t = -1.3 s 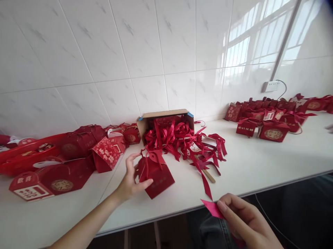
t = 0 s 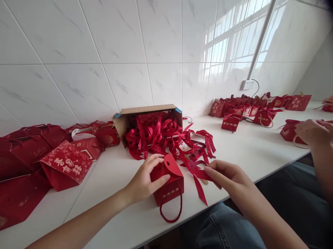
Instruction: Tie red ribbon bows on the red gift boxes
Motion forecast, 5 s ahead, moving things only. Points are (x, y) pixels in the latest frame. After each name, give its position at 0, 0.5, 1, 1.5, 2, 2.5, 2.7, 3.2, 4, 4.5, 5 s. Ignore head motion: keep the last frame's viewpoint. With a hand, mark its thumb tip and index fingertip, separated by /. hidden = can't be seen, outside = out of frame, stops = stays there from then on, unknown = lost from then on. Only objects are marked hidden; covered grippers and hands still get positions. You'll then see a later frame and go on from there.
red satin ribbon: (202, 174) (184, 179) (184, 181) (186, 180) (181, 177) (179, 173) (180, 171) (199, 161) (179, 219) (177, 221) (179, 209)
red gift box with cord handles: (168, 181) (165, 194) (162, 194) (161, 201) (156, 202) (153, 202) (156, 198) (165, 193) (162, 197) (161, 200) (165, 198)
left hand: (167, 174)/(167, 162) (169, 189)/(174, 173) (168, 184)/(169, 178) (169, 186)/(171, 182) (162, 179)/(166, 182) (159, 175)/(164, 177) (161, 180)/(164, 166) (170, 193)/(171, 164) (166, 193)/(161, 170) (156, 179)/(157, 164) (155, 167)/(152, 174)
right hand: (202, 168)/(209, 181) (183, 171)/(192, 182) (182, 176)/(189, 187) (176, 176)/(184, 187) (166, 179)/(164, 182) (165, 174)/(167, 181) (169, 171)/(172, 179) (211, 137)/(203, 140) (159, 172)/(160, 178) (158, 173)/(157, 181) (164, 164)/(164, 168)

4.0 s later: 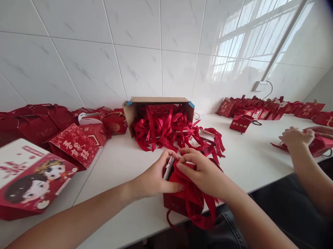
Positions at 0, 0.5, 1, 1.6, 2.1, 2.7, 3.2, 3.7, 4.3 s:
red satin ribbon: (200, 214) (200, 217) (198, 204) (189, 176) (185, 173) (196, 169) (196, 165) (200, 170) (214, 173)
red gift box with cord handles: (182, 190) (182, 193) (183, 191) (184, 188) (183, 187) (183, 187) (190, 194) (208, 212) (225, 223)
left hand: (185, 187)/(179, 163) (176, 171)/(175, 156) (170, 159)/(167, 166) (174, 161)/(165, 171) (168, 162)/(156, 170) (157, 178)/(170, 161) (159, 120)/(165, 129) (168, 104)/(175, 108) (194, 97)/(195, 105)
right hand: (177, 165)/(176, 171) (175, 166)/(174, 174) (183, 157)/(181, 161) (213, 186)/(213, 191) (228, 178)/(232, 178) (221, 166)/(208, 170) (252, 128)/(249, 129) (257, 111)/(249, 112) (256, 107)/(245, 110)

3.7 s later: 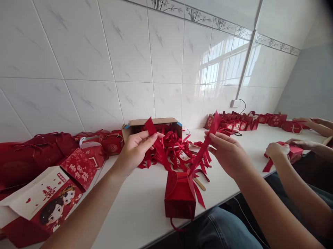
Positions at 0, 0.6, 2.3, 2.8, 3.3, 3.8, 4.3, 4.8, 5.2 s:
red satin ribbon: (180, 174) (187, 175) (180, 180) (181, 180) (180, 182) (181, 181) (179, 184) (188, 165) (189, 170)
red gift box with cord handles: (180, 195) (186, 196) (181, 193) (183, 194) (182, 193) (182, 193) (180, 194) (193, 173) (191, 192)
left hand: (157, 133)/(163, 134) (172, 129)/(174, 132) unknown
right hand: (209, 134)/(207, 134) (206, 133)/(203, 134) (235, 177)/(232, 177) (187, 178)/(191, 174) (186, 180)/(197, 184) (192, 179)/(203, 183) (206, 186)/(213, 191) (202, 161)/(203, 169) (187, 172)/(190, 175)

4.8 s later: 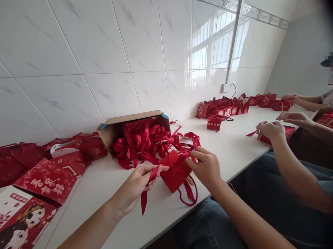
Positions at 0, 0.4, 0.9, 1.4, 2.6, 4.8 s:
red satin ribbon: (171, 163) (171, 170) (174, 174) (174, 178) (169, 187) (204, 121)
red gift box with cord handles: (175, 172) (172, 197) (177, 192) (174, 196) (173, 201) (205, 128)
left hand: (162, 166)/(167, 169) (164, 173)/(173, 170) (169, 176)/(180, 173) (169, 179)/(172, 182) (156, 182)/(146, 192) unknown
right hand: (187, 156)/(189, 165) (169, 172)/(173, 175) (179, 179)/(180, 180) (178, 181)/(177, 182) (190, 191)/(192, 192) (202, 163)/(205, 152)

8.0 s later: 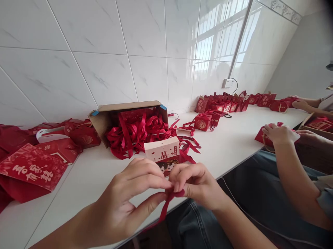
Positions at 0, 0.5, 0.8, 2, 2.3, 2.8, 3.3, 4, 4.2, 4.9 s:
red and white cartoon couple gift box: (163, 156) (163, 156) (163, 156) (163, 175) (164, 176) (164, 178) (170, 176) (164, 185) (166, 186) (168, 190)
red satin ribbon: (169, 199) (173, 223) (177, 214) (180, 178) (165, 176) (164, 174) (162, 164) (147, 179) (147, 191) (148, 191)
left hand: (161, 195)/(174, 192) (166, 208)/(170, 216) (163, 183)/(164, 164) (159, 161)/(161, 159) (160, 163)/(161, 163) (162, 171)/(162, 167) (160, 167)/(158, 158) (138, 163)/(146, 165) (150, 177)/(165, 177) (163, 182)/(166, 180)
right hand: (174, 197)/(177, 192) (172, 222)/(168, 215) (176, 200)/(178, 193) (176, 166)/(173, 165) (169, 168)/(165, 167) (170, 166)/(175, 158) (171, 163)/(182, 164) (170, 194)/(175, 196) (169, 196)/(172, 199) (170, 195)/(174, 196)

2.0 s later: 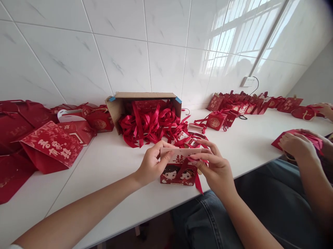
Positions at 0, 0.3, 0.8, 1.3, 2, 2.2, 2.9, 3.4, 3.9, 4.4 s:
red and white cartoon couple gift box: (178, 167) (179, 169) (180, 171) (185, 170) (183, 177) (185, 179) (188, 183) (182, 178) (184, 172) (191, 170)
red satin ribbon: (197, 173) (180, 168) (180, 166) (177, 156) (168, 168) (167, 181) (168, 180) (171, 195) (172, 200) (177, 189)
left hand: (174, 152)/(176, 150) (177, 155)/(177, 155) (178, 163)/(178, 159) (175, 158)/(172, 149) (161, 151)/(171, 153) (171, 167)/(188, 169) (184, 174)/(187, 172) (176, 188)/(191, 184) (180, 183)/(188, 184) (172, 183)/(190, 182)
right hand: (192, 160)/(191, 158) (185, 161)/(182, 160) (186, 159)/(193, 152) (188, 156)/(199, 158) (189, 187)/(198, 190) (188, 189)/(195, 193) (189, 189)/(197, 190) (190, 188)/(194, 188) (193, 189)/(194, 195) (196, 181)/(197, 185)

